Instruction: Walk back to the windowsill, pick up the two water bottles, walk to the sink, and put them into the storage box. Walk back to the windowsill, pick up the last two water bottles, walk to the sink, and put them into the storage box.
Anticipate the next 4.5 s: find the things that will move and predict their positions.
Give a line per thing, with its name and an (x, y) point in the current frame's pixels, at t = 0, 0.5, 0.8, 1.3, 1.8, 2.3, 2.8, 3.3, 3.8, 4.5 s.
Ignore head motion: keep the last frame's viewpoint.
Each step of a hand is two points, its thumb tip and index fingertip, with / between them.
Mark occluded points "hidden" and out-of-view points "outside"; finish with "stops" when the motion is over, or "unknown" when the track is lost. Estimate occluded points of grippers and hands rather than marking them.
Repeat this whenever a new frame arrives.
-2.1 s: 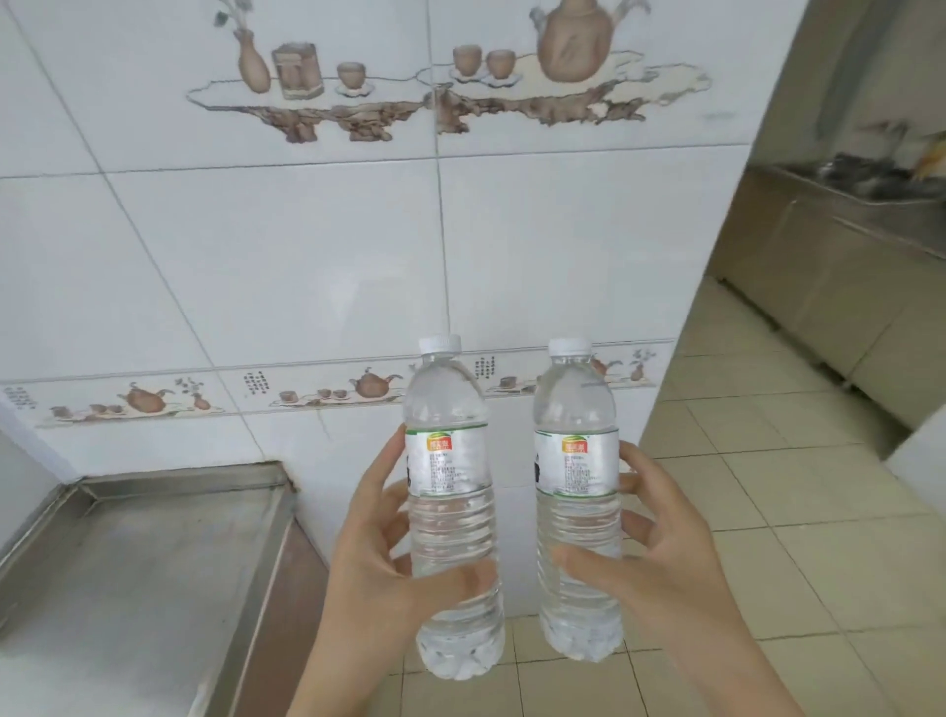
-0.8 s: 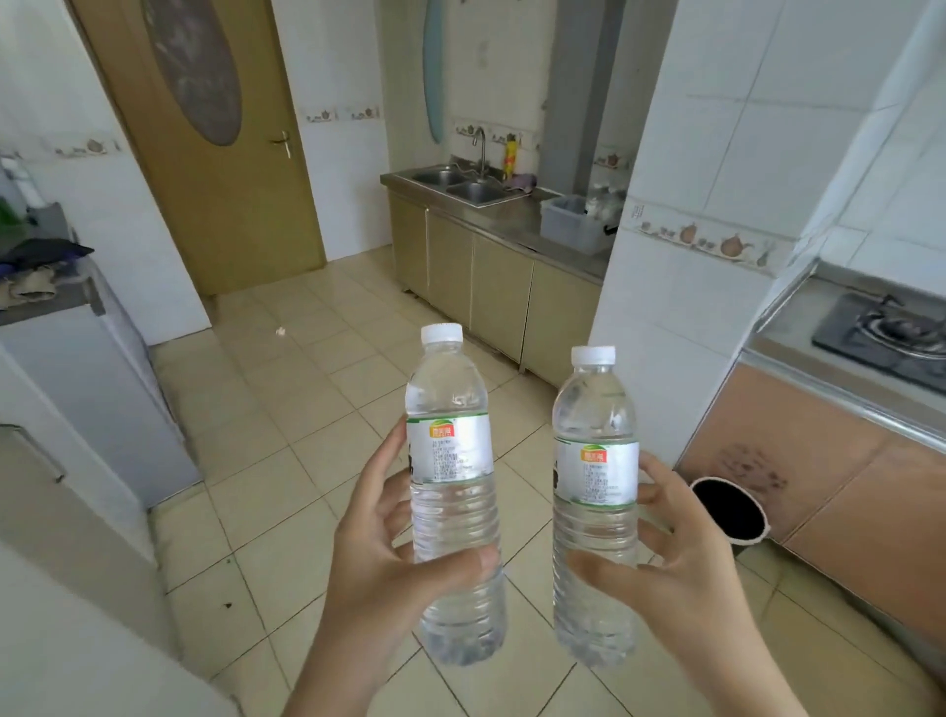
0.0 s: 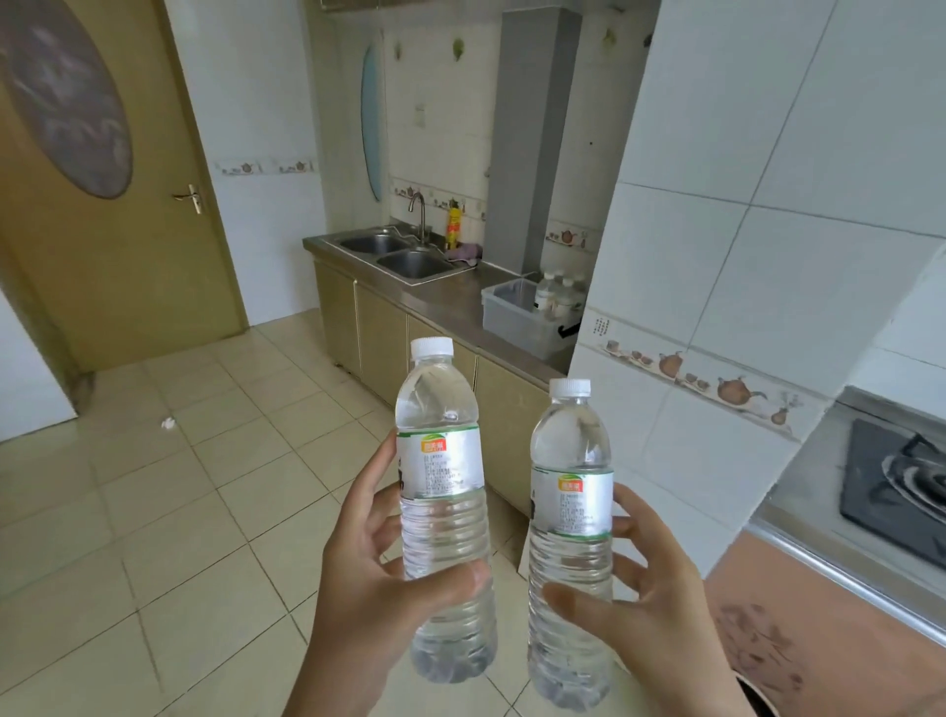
clear water bottle with white cap: (445, 512) (444, 334) (437, 280) (483, 259) (529, 257) (544, 282) (537, 301) (535, 302) (532, 294) (532, 294)
clear water bottle with white cap: (571, 544) (519, 365) (497, 308) (524, 282) (555, 271) (567, 286) (553, 309) stops
left hand: (490, 599)/(406, 438) (466, 375)/(422, 302) (449, 309)/(426, 256) (489, 279)/(477, 241) (533, 274)/(531, 247) (544, 294)/(547, 274) (535, 313)/(538, 294) (533, 309)/(535, 297) (526, 297)/(537, 278) (499, 348)/(524, 358)
right hand: (544, 609)/(591, 489) (503, 399)/(533, 339) (484, 333)/(508, 290) (508, 296)/(532, 271) (538, 283)/(562, 263) (546, 298)/(572, 281) (534, 317)/(560, 306) (537, 312)/(556, 300) (540, 301)/(561, 302) (493, 350)/(518, 371)

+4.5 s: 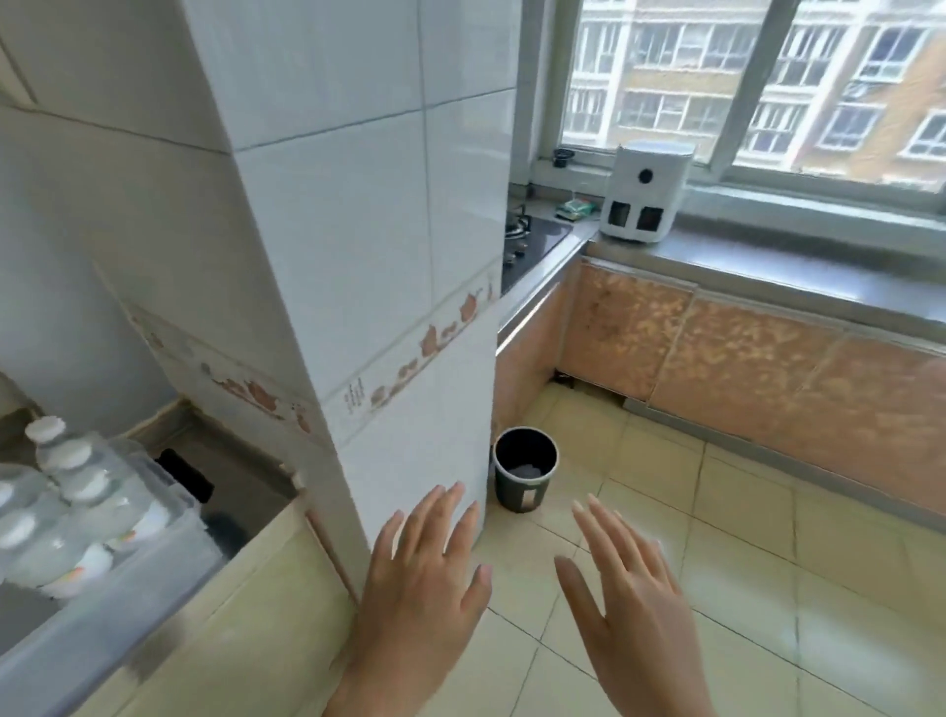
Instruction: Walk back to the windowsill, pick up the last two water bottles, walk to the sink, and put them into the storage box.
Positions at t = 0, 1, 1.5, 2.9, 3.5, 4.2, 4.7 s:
left hand: (482, 571)/(475, 523) (940, 444)/(931, 430) outside outside outside outside outside
right hand: (565, 560)/(574, 514) outside outside outside outside outside outside

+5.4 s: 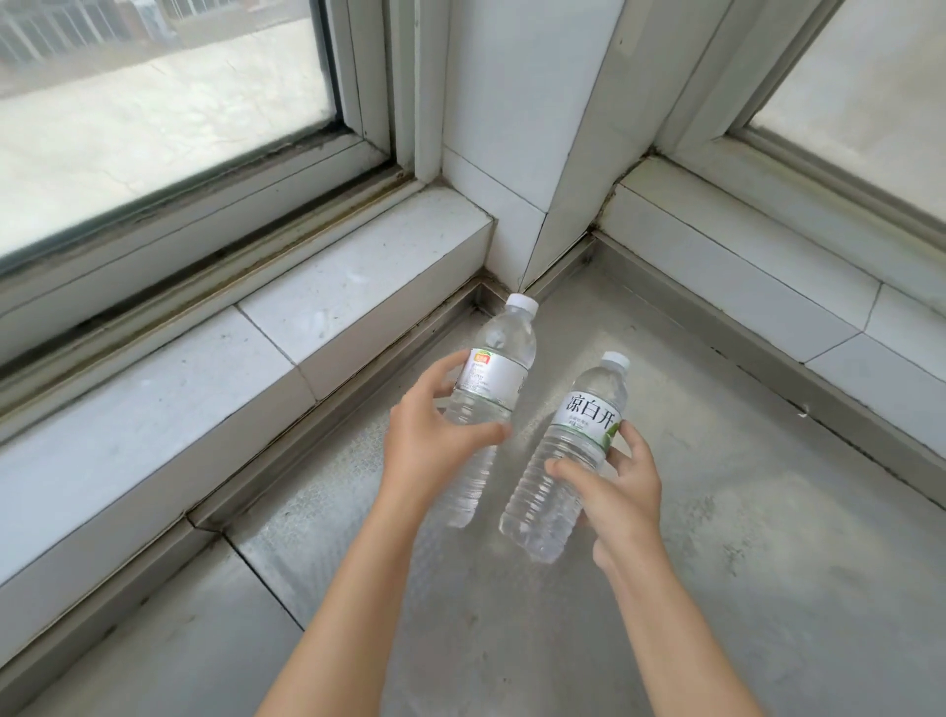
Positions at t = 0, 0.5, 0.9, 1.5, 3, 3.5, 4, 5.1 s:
clear water bottle with white cap: (483, 409) outside hidden hidden hidden hidden hidden hidden
clear water bottle with white cap: (569, 457) outside hidden hidden hidden hidden hidden hidden
left hand: (511, 431)/(481, 354) outside unknown
right hand: (548, 471)/(610, 416) outside unknown

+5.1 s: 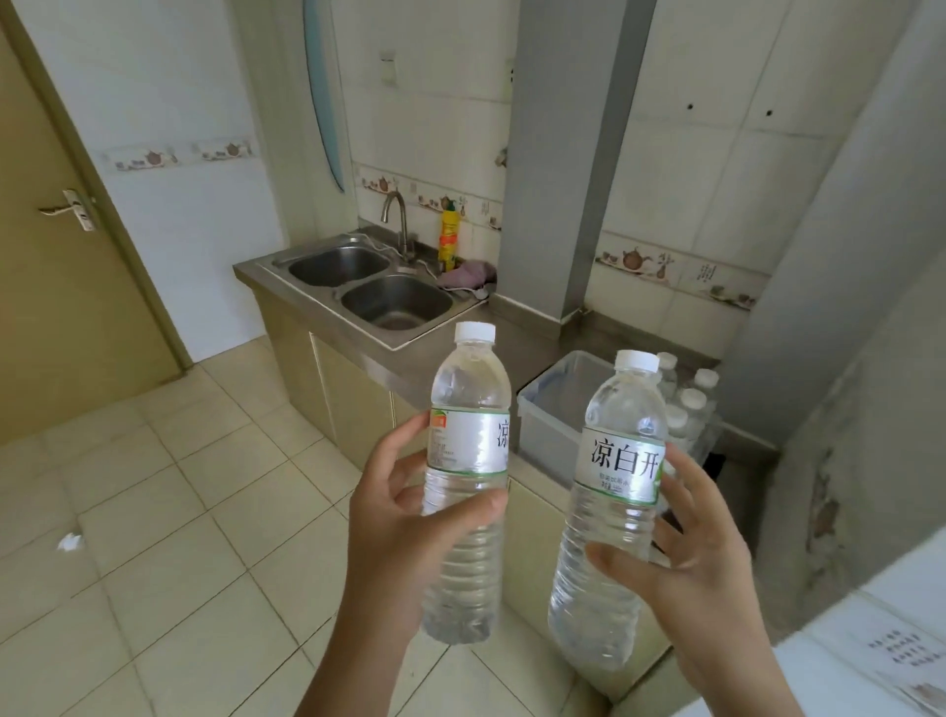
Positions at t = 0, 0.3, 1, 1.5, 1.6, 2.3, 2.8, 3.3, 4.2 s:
clear water bottle with white cap: (467, 483) (535, 364) (595, 318) (597, 377) (595, 374) (595, 369) stops
clear water bottle with white cap: (612, 510) (634, 402) (671, 312) (659, 307) (657, 302) (651, 304) (629, 321) (617, 359) (616, 355)
left hand: (502, 511)/(440, 419) (556, 407)/(519, 343) (598, 356)/(602, 333) (582, 411)/(616, 398) (578, 412)/(613, 396) (613, 338)/(626, 312) (633, 344)/(649, 296) (617, 392)/(631, 349) (597, 425)/(611, 370)
right hand: (584, 561)/(648, 448) (609, 436)/(664, 360) (647, 340)/(702, 290) (628, 325)/(700, 288) (627, 321)/(698, 282) (621, 324)/(685, 283) (640, 313)/(664, 281) (622, 347)/(633, 330) (624, 356)/(637, 331)

